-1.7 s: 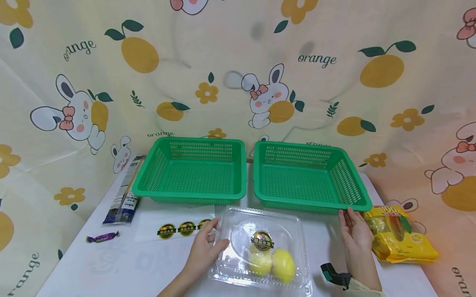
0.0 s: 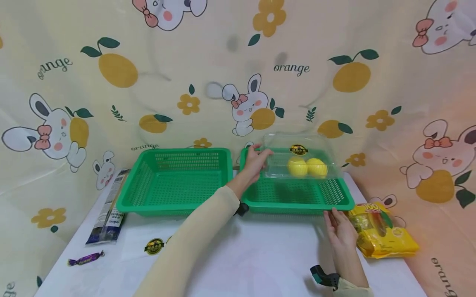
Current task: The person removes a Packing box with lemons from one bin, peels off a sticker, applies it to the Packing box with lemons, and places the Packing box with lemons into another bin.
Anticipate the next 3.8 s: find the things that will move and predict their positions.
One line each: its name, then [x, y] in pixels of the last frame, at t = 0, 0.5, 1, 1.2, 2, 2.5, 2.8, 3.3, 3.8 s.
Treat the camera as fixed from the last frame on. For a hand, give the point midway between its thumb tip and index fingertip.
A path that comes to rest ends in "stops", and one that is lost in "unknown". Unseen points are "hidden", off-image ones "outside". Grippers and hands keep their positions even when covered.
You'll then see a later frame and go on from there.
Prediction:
clear plastic box with lemons: [300, 158] [299, 160] [300, 166] [299, 172] [297, 178] stops
left hand: [272, 148] [275, 149] [275, 153] [276, 158] [274, 166] [272, 170] [273, 169] [278, 153] [249, 178]

